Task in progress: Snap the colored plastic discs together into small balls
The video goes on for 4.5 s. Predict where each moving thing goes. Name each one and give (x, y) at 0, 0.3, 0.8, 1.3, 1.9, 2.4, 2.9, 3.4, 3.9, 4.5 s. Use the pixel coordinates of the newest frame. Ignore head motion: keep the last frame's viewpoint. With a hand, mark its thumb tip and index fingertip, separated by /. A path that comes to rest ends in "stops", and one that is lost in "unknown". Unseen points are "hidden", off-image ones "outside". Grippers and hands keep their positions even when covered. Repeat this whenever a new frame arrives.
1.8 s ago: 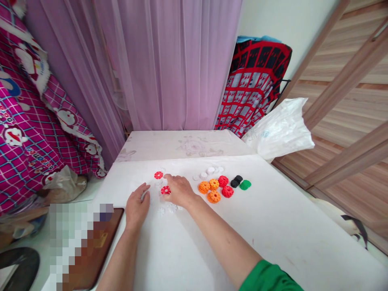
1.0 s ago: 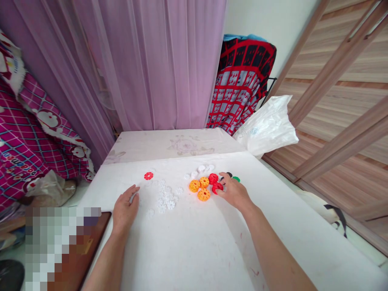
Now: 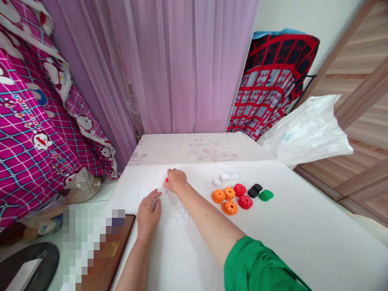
red plastic disc: (167, 179) (165, 182) (251, 195) (248, 199) hidden hidden hidden hidden hidden hidden
pile of white plastic discs: (181, 214) (181, 214) (181, 214) (181, 214) (181, 214) (192, 210) (194, 206) (193, 207) (193, 205) (193, 200)
left hand: (157, 200)/(161, 194) (158, 200)/(161, 194) (158, 199)/(160, 193) (160, 197)/(158, 190) (177, 181)/(174, 173) (187, 226)/(178, 199) (188, 179)/(182, 169) (195, 189)/(192, 179) (192, 220)/(179, 197) (194, 214)/(182, 197)
right hand: (167, 182)/(169, 175) (166, 183)/(168, 173) (248, 196)/(252, 177) (250, 200)/(250, 182) (240, 236)/(231, 236) (238, 233)/(228, 232) (234, 227)/(226, 227) (235, 226)/(227, 225) (235, 228)/(226, 225) (235, 230)/(226, 228)

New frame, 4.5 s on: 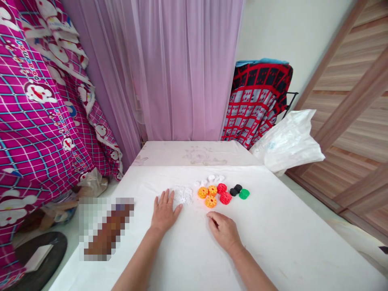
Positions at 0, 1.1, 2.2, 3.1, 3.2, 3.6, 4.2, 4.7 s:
left hand: (181, 206)/(174, 193) (164, 198)/(166, 194) stops
right hand: (213, 220)/(207, 219) (212, 220)/(206, 218) (198, 204)/(201, 195) (205, 214)/(206, 205) (201, 214)/(202, 205) (195, 189)/(190, 188) (195, 184)/(192, 176) (200, 183)/(194, 176)

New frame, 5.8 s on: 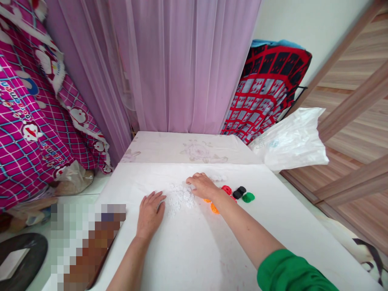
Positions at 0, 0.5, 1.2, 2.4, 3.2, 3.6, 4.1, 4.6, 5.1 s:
right hand: (194, 190)/(188, 185) (188, 193)/(185, 184) (202, 181)/(196, 169) (191, 197)/(191, 189) (204, 185)/(197, 172) (202, 185)/(194, 174) (198, 197)/(191, 189) (191, 205)/(186, 189) (201, 185)/(195, 169)

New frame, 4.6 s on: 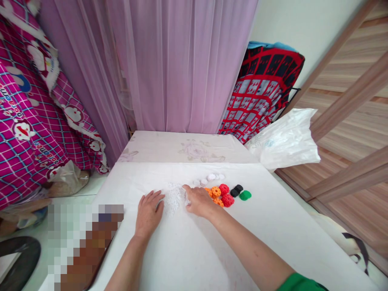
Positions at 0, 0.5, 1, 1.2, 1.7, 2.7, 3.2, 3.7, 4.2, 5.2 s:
right hand: (190, 204)/(185, 187) (199, 183)/(193, 168) (201, 185)/(190, 174) (201, 185)/(190, 175) (183, 195)/(179, 184) (194, 194)/(189, 190) (199, 183)/(195, 178) (200, 184)/(194, 179) (188, 199)/(186, 195) (201, 183)/(196, 178)

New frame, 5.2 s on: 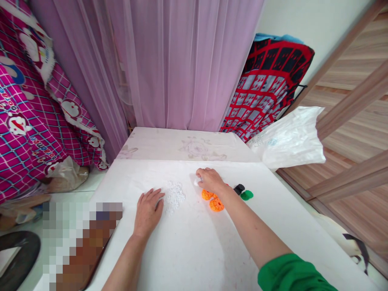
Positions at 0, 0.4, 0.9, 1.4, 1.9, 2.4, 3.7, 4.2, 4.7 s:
white plastic disc: hidden hidden hidden hidden hidden hidden hidden (180, 184) (184, 195)
right hand: (201, 182)/(196, 176) (190, 194)/(187, 189) (189, 195)/(187, 187) (202, 181)/(197, 175) (184, 196)/(181, 193) (178, 200)/(176, 192) (189, 185)/(182, 181) (185, 189)/(180, 181) (187, 199)/(181, 193)

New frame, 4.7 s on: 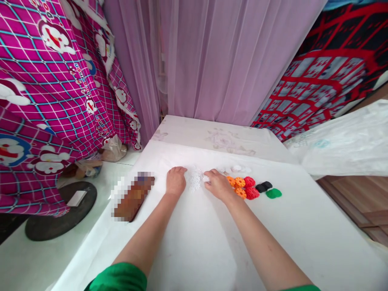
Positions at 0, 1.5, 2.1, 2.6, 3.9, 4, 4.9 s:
white plastic disc: (206, 178) (221, 167) (220, 167) hidden hidden hidden hidden
right hand: (208, 181)/(203, 176) (225, 166)/(222, 167) (222, 172)/(217, 166) (212, 171)/(208, 168) (230, 171)/(225, 162) (230, 170)/(225, 162) (200, 178)/(198, 172)

